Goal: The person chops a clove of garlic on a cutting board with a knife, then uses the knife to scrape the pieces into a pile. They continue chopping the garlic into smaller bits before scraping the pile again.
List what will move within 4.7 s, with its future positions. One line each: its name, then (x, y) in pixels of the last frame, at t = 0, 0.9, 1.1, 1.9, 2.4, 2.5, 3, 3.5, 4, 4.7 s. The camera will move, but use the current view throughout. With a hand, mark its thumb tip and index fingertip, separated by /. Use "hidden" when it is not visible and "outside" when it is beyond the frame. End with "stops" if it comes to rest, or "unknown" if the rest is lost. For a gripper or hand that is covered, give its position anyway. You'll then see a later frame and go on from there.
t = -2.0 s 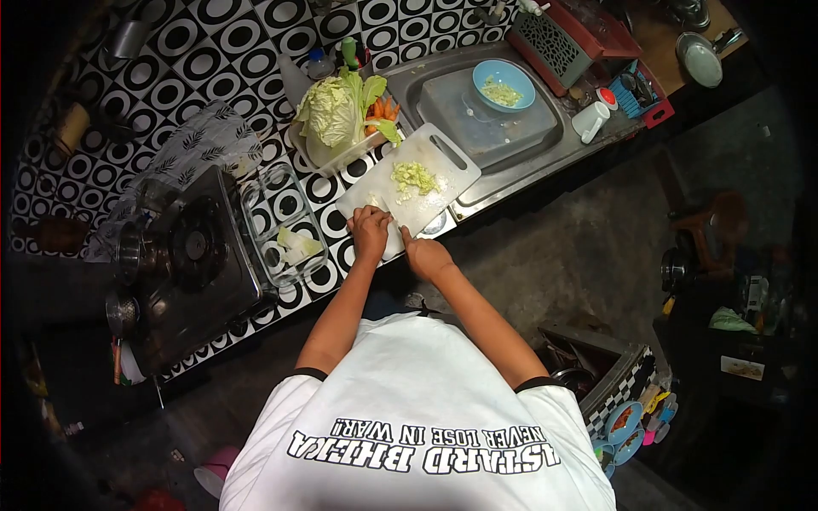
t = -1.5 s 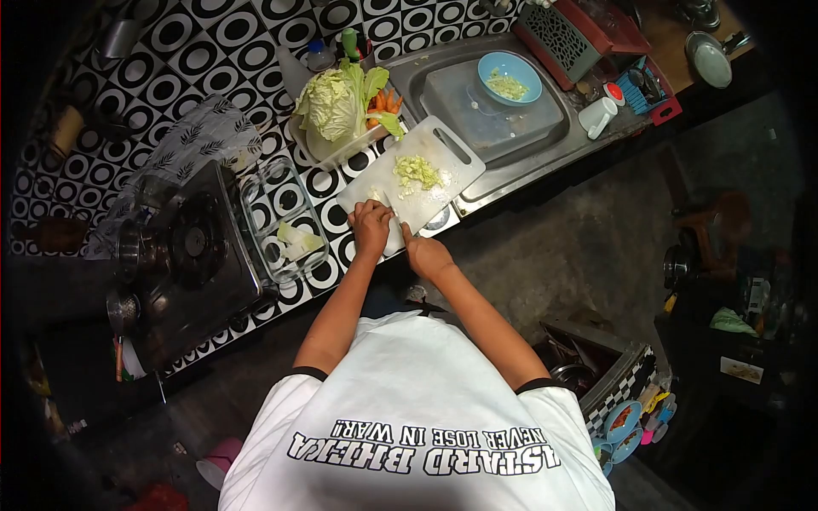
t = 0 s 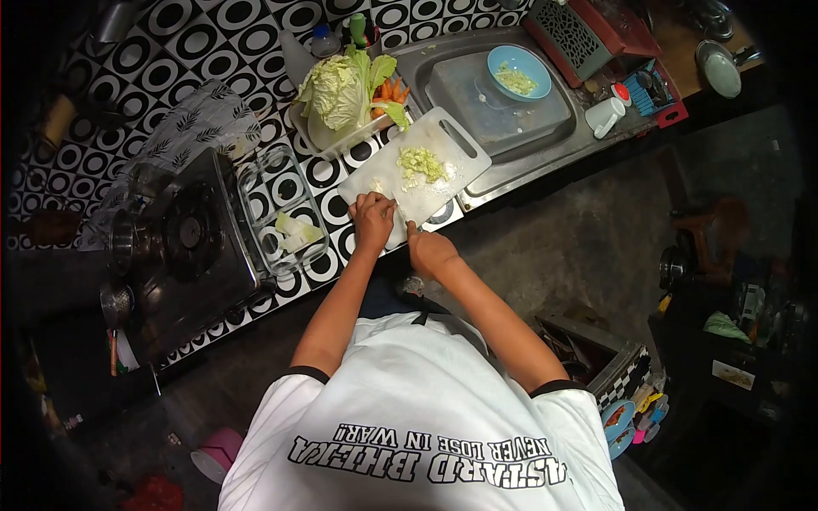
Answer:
small kitchen knife: (405, 221) (407, 224) (407, 225) (403, 209) (402, 206) (401, 207) (413, 204) (422, 202) (439, 195) (419, 225)
peeled garlic clove: (392, 203) (393, 203) (392, 202) (392, 202) (392, 202) (391, 203) (389, 201) hidden hidden (378, 189)
left hand: (393, 208)/(392, 204) (393, 209)/(393, 205) (393, 209)/(393, 205) (394, 210)/(393, 204) (394, 207)/(392, 204) (395, 208)/(392, 204) (393, 208)/(387, 198) (400, 217)/(420, 198) (391, 195)/(415, 176) (356, 197)/(360, 182)
right hand: (418, 247)/(414, 222) (422, 260)/(417, 227) (421, 260)/(416, 227) (420, 244)/(412, 211) (422, 236)/(414, 210) (421, 236)/(414, 211) (427, 231)/(422, 206) (437, 221)/(431, 200) (460, 217)/(453, 198) (443, 243)/(436, 227)

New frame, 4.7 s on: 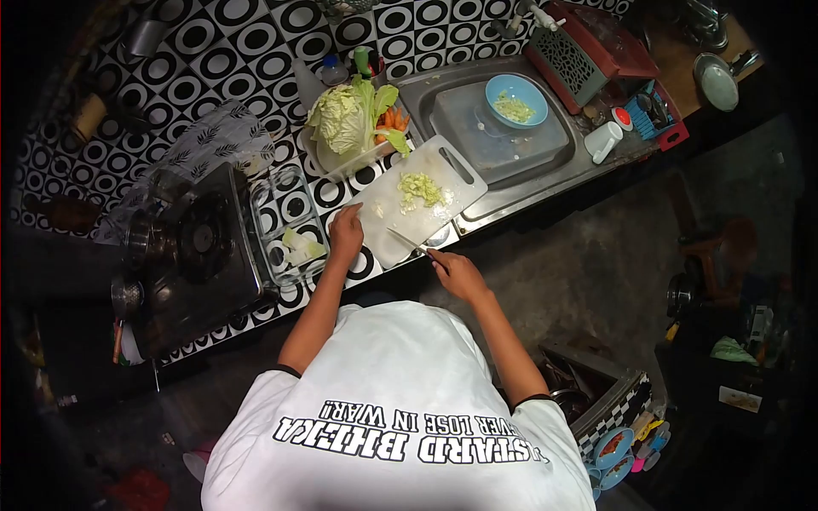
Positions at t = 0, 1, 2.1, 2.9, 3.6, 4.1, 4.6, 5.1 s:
peeled garlic clove: (378, 211) (377, 210) (388, 221) stops
left hand: (358, 217)/(361, 204) (383, 223)/(373, 202) (389, 233)/(393, 226) (393, 227)/(395, 220) (394, 225)/(393, 220) (392, 230)/(393, 224) stops
right hand: (437, 263)/(431, 248) (429, 265)/(429, 251) (419, 276)/(426, 262) (421, 265)/(423, 253) (413, 272)/(416, 257) (413, 276)/(415, 260) (406, 276)/(411, 260) (406, 279)/(410, 259)

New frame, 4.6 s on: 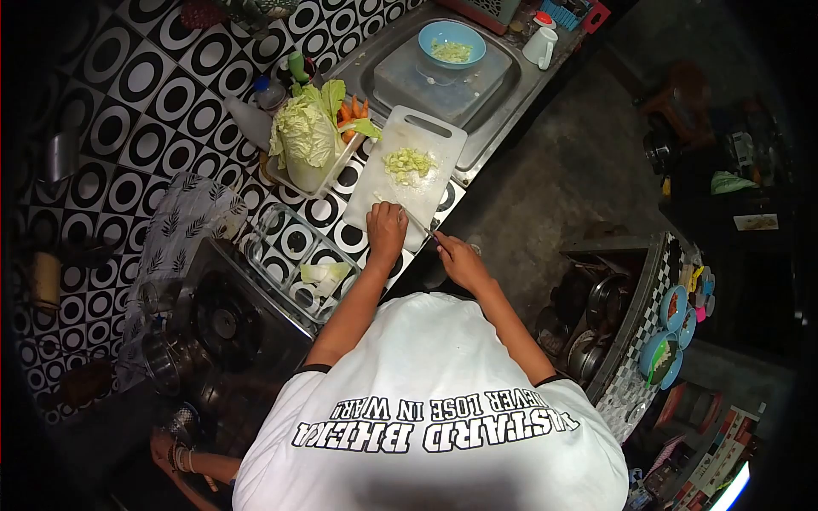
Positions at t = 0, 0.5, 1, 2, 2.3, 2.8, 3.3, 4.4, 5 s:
small kitchen knife: (424, 229) (425, 230) (423, 230) (419, 227) (418, 226) (417, 223) (418, 227) (408, 213) (403, 195)
right hand: (441, 249)/(435, 232) (441, 251)/(435, 232) (444, 258)/(432, 232) (438, 259)/(429, 230) (436, 257)/(428, 228) (435, 252)/(429, 225) (436, 257)/(429, 229) (433, 247)/(419, 214) (428, 211)/(421, 203)

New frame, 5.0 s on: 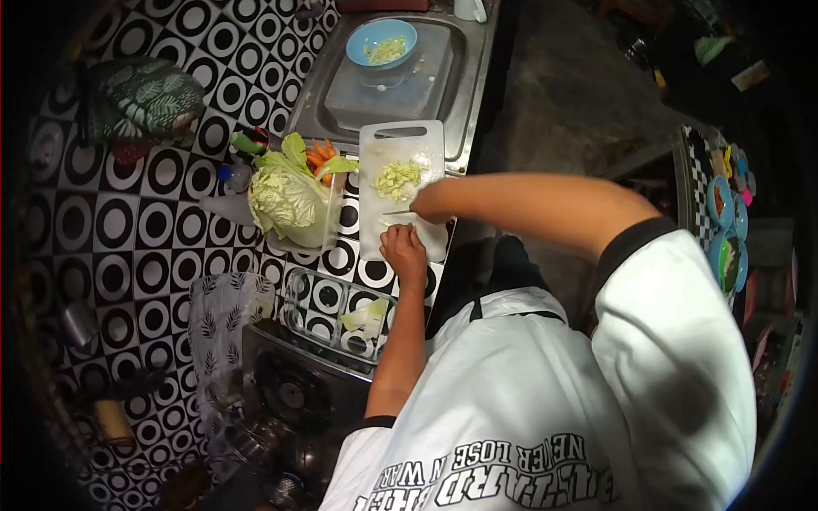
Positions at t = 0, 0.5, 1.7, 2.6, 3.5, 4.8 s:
small kitchen knife: (404, 212) (375, 183) (433, 236) stops
right hand: (435, 217)/(425, 211) (395, 159)/(391, 159) (466, 259)/(442, 236) stops

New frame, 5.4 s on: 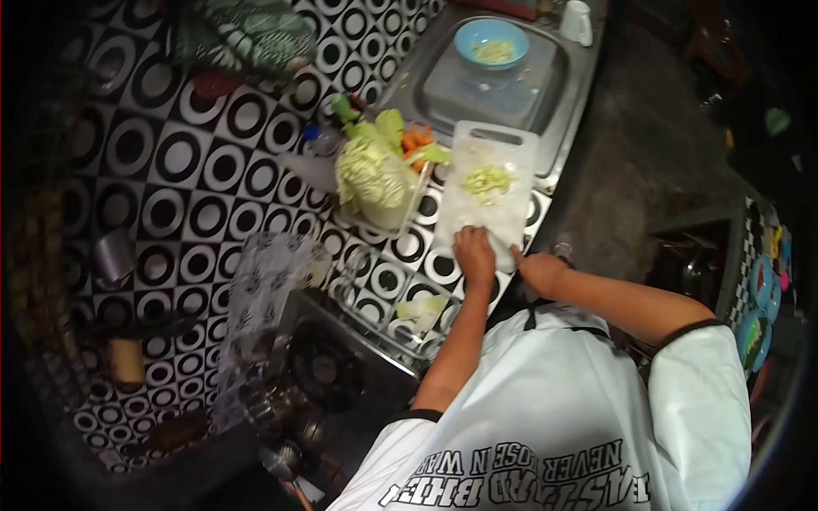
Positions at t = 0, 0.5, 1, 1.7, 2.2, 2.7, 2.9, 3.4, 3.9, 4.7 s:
small kitchen knife: (506, 247) (509, 242) (506, 238) (504, 244) (489, 230) (494, 233) (501, 239) (508, 241) (504, 238) (504, 249)
right hand: (531, 279)/(516, 246) (540, 274)/(521, 246) (539, 264)/(520, 241) (533, 275)/(515, 244) (517, 259)/(500, 229) (522, 260)/(504, 230) (530, 270)/(511, 238) (538, 266)/(517, 240) (530, 266)/(514, 240) (526, 277)/(515, 250)

